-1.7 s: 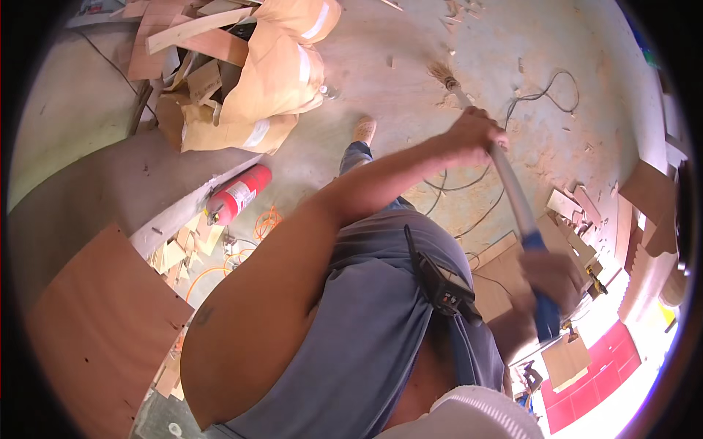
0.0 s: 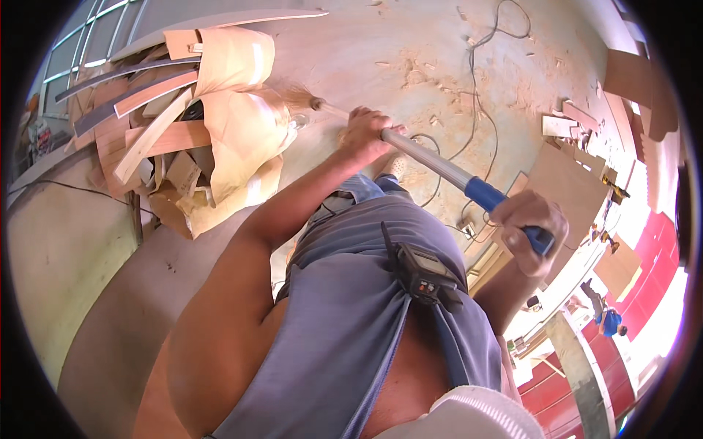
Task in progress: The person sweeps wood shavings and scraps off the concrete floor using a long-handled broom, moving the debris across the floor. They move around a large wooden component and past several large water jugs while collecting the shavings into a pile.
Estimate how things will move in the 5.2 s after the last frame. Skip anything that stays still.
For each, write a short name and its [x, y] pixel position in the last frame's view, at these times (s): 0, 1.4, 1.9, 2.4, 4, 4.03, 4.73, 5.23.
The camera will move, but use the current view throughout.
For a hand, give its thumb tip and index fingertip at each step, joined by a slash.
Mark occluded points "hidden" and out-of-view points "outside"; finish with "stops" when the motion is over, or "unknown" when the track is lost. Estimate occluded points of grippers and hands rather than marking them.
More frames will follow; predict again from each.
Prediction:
long-handled broom with blue grip: [398, 140] [546, 182] [528, 66] outside hidden hidden hidden hidden
large rounded plywood board: [225, 20] [225, 20] [225, 20] [225, 20] [207, 38] [205, 38] [200, 5] [209, 23]
left hand: [410, 136]/[401, 136] [525, 169]/[526, 155] [252, 33]/[257, 49] [225, 7]/[225, 28] [209, 35]/[206, 48] [207, 35]/[205, 48] outside/[172, 3] [187, 14]/[182, 23]
right hand: [507, 242]/[514, 229] [574, 298]/[579, 292] [605, 92]/[597, 97] unknown

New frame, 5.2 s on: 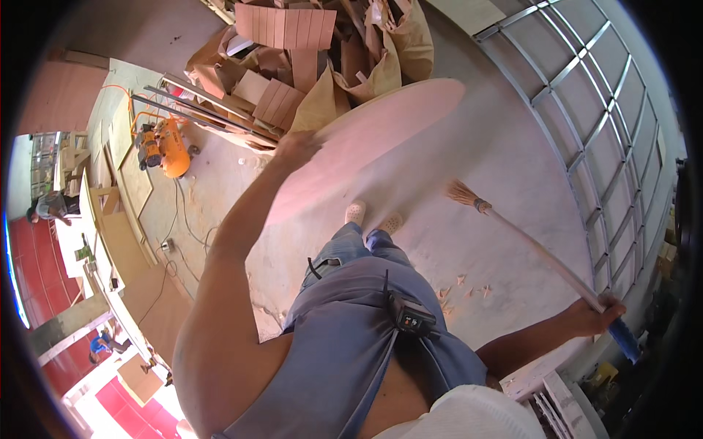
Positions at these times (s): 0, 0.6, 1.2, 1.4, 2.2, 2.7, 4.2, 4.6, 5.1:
long-handled broom with blue grip: [540, 252] [522, 219] [496, 202] [498, 204] [544, 210] [615, 164] [511, 245] [473, 293] [407, 335]
large rounded plywood board: [362, 143] [333, 153] [327, 157] [327, 162] [332, 153] stops
left hand: [319, 147]/[314, 138] [289, 145]/[283, 133] [306, 131]/[311, 116] [312, 127]/[314, 115] [466, 216]/[476, 189] [578, 150]/[579, 143] [490, 220]/[485, 223] [452, 255]/[445, 264] [394, 305]/[392, 310]
right hand: [623, 312]/[607, 310] [620, 261]/[600, 267] [605, 212]/[606, 213] [624, 228]/[616, 220] [612, 263]/[603, 240] unknown

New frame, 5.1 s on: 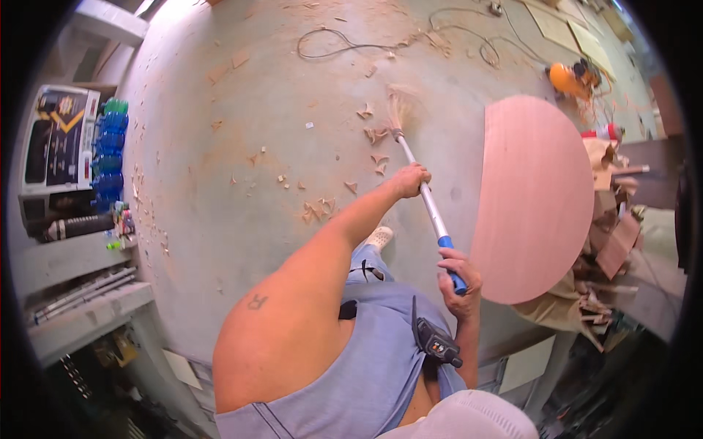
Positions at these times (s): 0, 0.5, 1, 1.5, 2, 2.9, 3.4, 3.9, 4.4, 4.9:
long-handled broom with blue grip: [426, 195] [435, 199] [446, 245] [440, 196] [382, 272] [334, 355] [302, 202] [224, 252] [200, 222] [166, 316]
left hand: [426, 190]/[421, 184] [429, 195]/[413, 196] [434, 248]/[429, 248] [426, 182]/[424, 179] [382, 254]/[376, 246] [335, 336]/[326, 340] [320, 179]/[308, 180] [251, 245]/[244, 241] [239, 190]/[236, 192] [183, 296]/[179, 299]
right hand: [445, 274]/[443, 264] [556, 252]/[553, 238] [501, 205]/[500, 210] [571, 234]/[565, 224] [440, 292]/[432, 295] [350, 353]/[343, 353] [320, 249]/[314, 251] [226, 233]/[225, 228] [167, 273]/[164, 275] [148, 324]/[144, 320]

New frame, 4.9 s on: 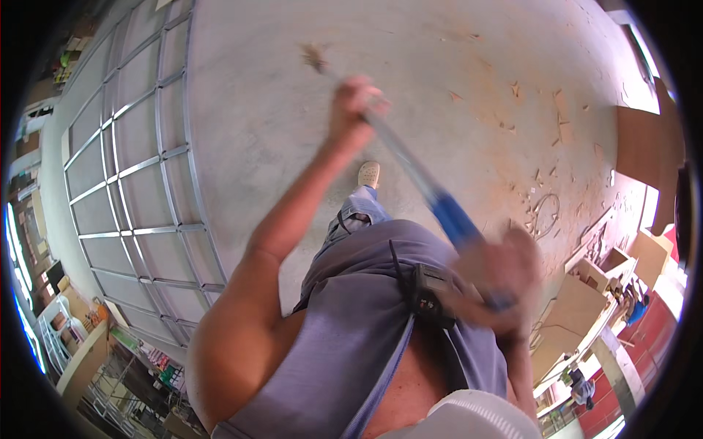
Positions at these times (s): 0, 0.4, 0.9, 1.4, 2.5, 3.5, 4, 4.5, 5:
long-handled broom with blue grip: [381, 130] [376, 88] [526, 90] [450, 4] outside hidden hidden hidden outside
left hand: [384, 110]/[376, 98] [388, 92]/[382, 87] [516, 106]/[513, 97] [447, 29]/[434, 25] outside outside outside unknown
right hand: [450, 269]/[462, 268] [374, 132]/[389, 131] [567, 150]/[585, 178] [487, 6]/[499, 5] unknown

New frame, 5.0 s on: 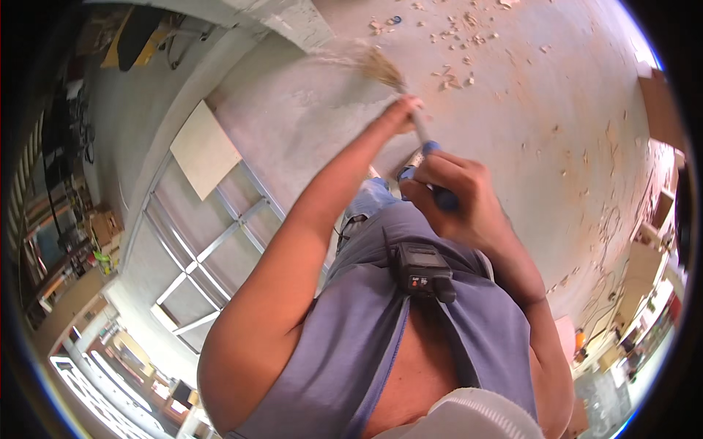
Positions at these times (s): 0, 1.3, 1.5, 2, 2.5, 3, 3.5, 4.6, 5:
long-handled broom with blue grip: [415, 116] [567, 170] [491, 65] [458, 5] outside outside outside [525, 22] [540, 22]
left hand: [423, 114]/[418, 108] [552, 167]/[541, 156] [469, 65]/[457, 60] [468, 49]/[459, 45] outside outside outside [528, 63]/[521, 59] [522, 52]/[509, 38]
right hand: [408, 192]/[425, 192] [594, 320]/[597, 317] [573, 181]/[577, 178] outside outside unknown

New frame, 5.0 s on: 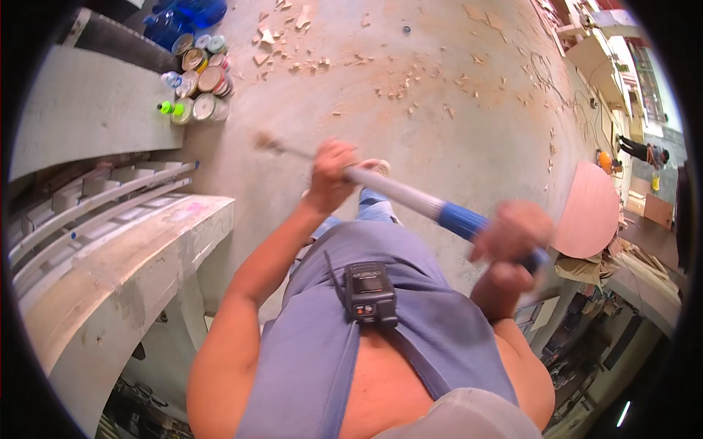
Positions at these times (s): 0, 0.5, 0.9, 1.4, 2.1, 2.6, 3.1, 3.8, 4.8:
long-handled broom with blue grip: [365, 178] [458, 133] [501, 104] [309, 44] [291, 13] outside outside outside [434, 21]
left hand: [371, 166]/[351, 168] [446, 136]/[433, 138] [493, 115]/[476, 110] [331, 54]/[318, 61] [321, 30]/[316, 31] outside outside/[314, 4] [372, 14]/[360, 16] [445, 55]/[435, 54]
right hand: [485, 269]/[498, 262] [523, 166]/[530, 170] [596, 189]/[599, 189] [358, 34]/[366, 30] outside outside outside outside outside/[481, 3]

